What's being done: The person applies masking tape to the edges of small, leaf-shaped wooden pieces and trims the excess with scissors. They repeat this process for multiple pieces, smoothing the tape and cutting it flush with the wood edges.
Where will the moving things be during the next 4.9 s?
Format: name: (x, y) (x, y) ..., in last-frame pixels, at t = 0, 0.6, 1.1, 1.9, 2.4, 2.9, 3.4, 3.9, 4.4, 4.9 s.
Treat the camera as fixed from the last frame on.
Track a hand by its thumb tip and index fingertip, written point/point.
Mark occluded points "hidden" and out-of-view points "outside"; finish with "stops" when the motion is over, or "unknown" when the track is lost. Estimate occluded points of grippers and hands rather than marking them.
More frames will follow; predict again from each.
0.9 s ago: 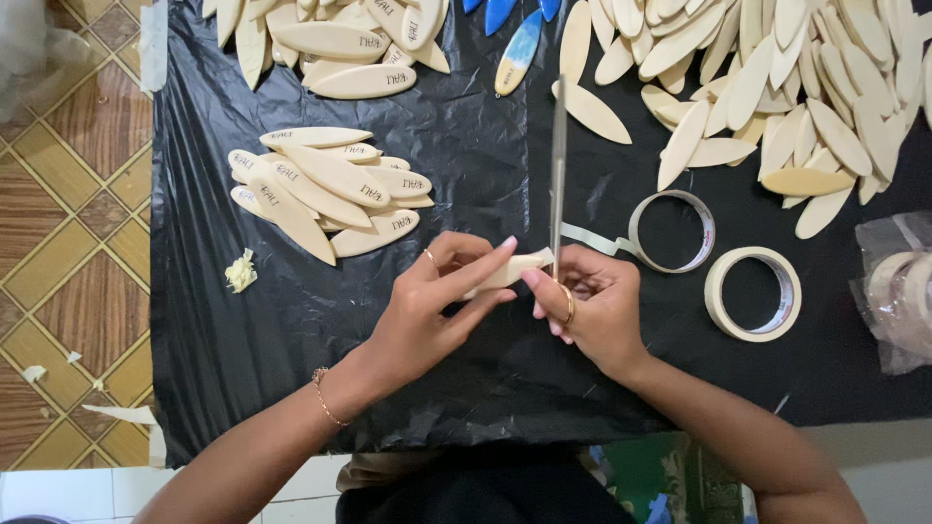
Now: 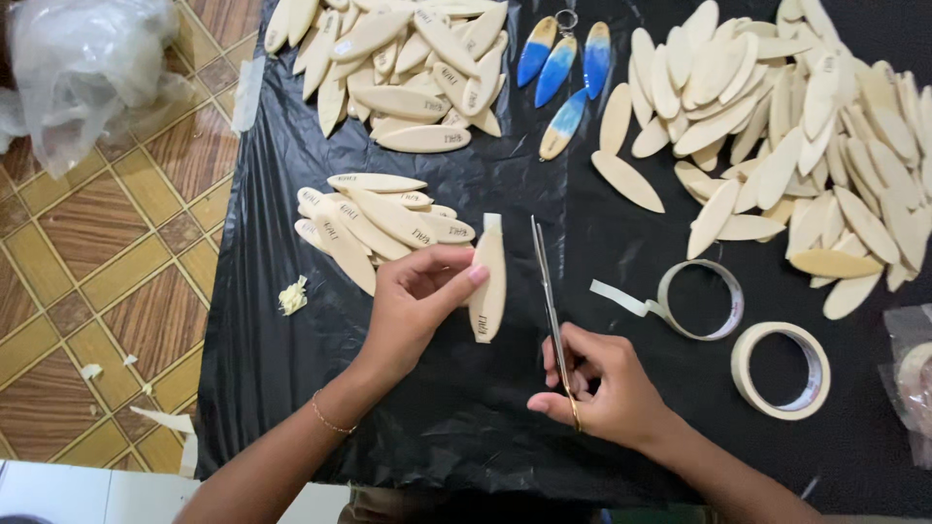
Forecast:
leaf-shaped wooden piece marked BALI: (488, 284) (497, 297) (494, 297) (496, 300) (507, 308) (503, 302) (519, 304) (447, 245) (443, 244) (448, 251)
metal scissors with gold handles: (555, 327) (536, 333) (532, 329) (552, 324) (543, 331) (603, 291) (618, 283) (552, 325) (552, 332) (551, 336)
left hand: (482, 273)/(483, 259) (494, 283)/(492, 277) (492, 282)/(490, 276) (496, 287)/(492, 278) (506, 295)/(506, 291) (510, 302)/(512, 281) (522, 325)/(525, 278) (476, 257)/(484, 252) (470, 256)/(478, 246) (480, 263)/(481, 251)
right hand: (530, 405)/(568, 379) (524, 419)/(558, 390) (514, 411)/(561, 390) (539, 415)/(552, 380) (527, 417)/(553, 383) (554, 353)/(571, 358) (570, 337)/(574, 323) (533, 401)/(554, 364) (535, 410)/(555, 378) (540, 411)/(564, 387)

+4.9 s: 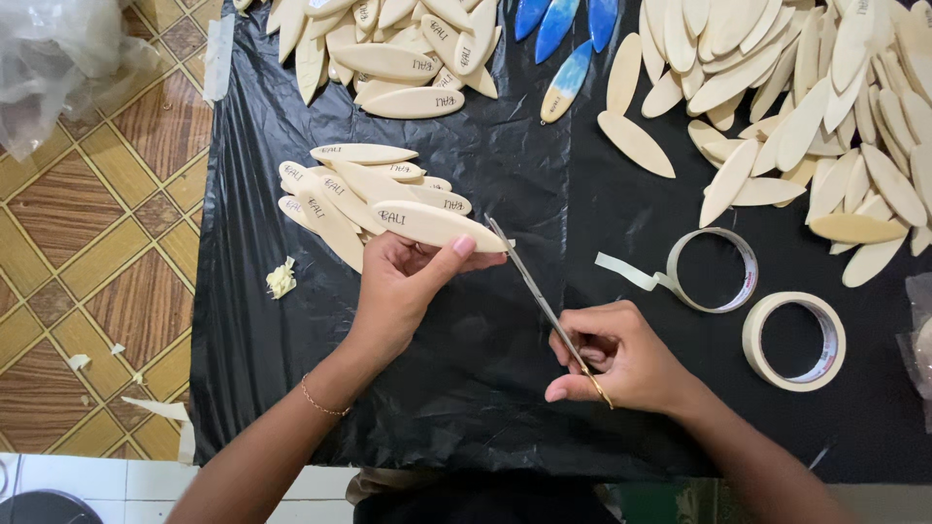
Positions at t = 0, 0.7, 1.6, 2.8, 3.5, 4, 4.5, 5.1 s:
leaf-shaped wooden piece marked BALI: (437, 227) (435, 224) (541, 333) (505, 288) (495, 271) (486, 267) (477, 270) (465, 267)
metal scissors with gold handles: (550, 314) (550, 302) (612, 266) (551, 310) (574, 299) (562, 304) (580, 304) (566, 309)
left hand: (471, 240)/(474, 226) (467, 239)/(477, 244) (525, 371)/(538, 364) (515, 297)/(532, 296) (502, 280)/(515, 261) (489, 272)/(501, 256) (486, 272)/(496, 263) (478, 270)/(488, 262)
right hand: (539, 393)/(565, 367) (535, 375)/(608, 357) (566, 323)/(567, 309) (527, 375)/(561, 358) (543, 380)/(574, 354) (543, 377)/(575, 357) (552, 392)/(581, 356) (549, 384)/(588, 363)

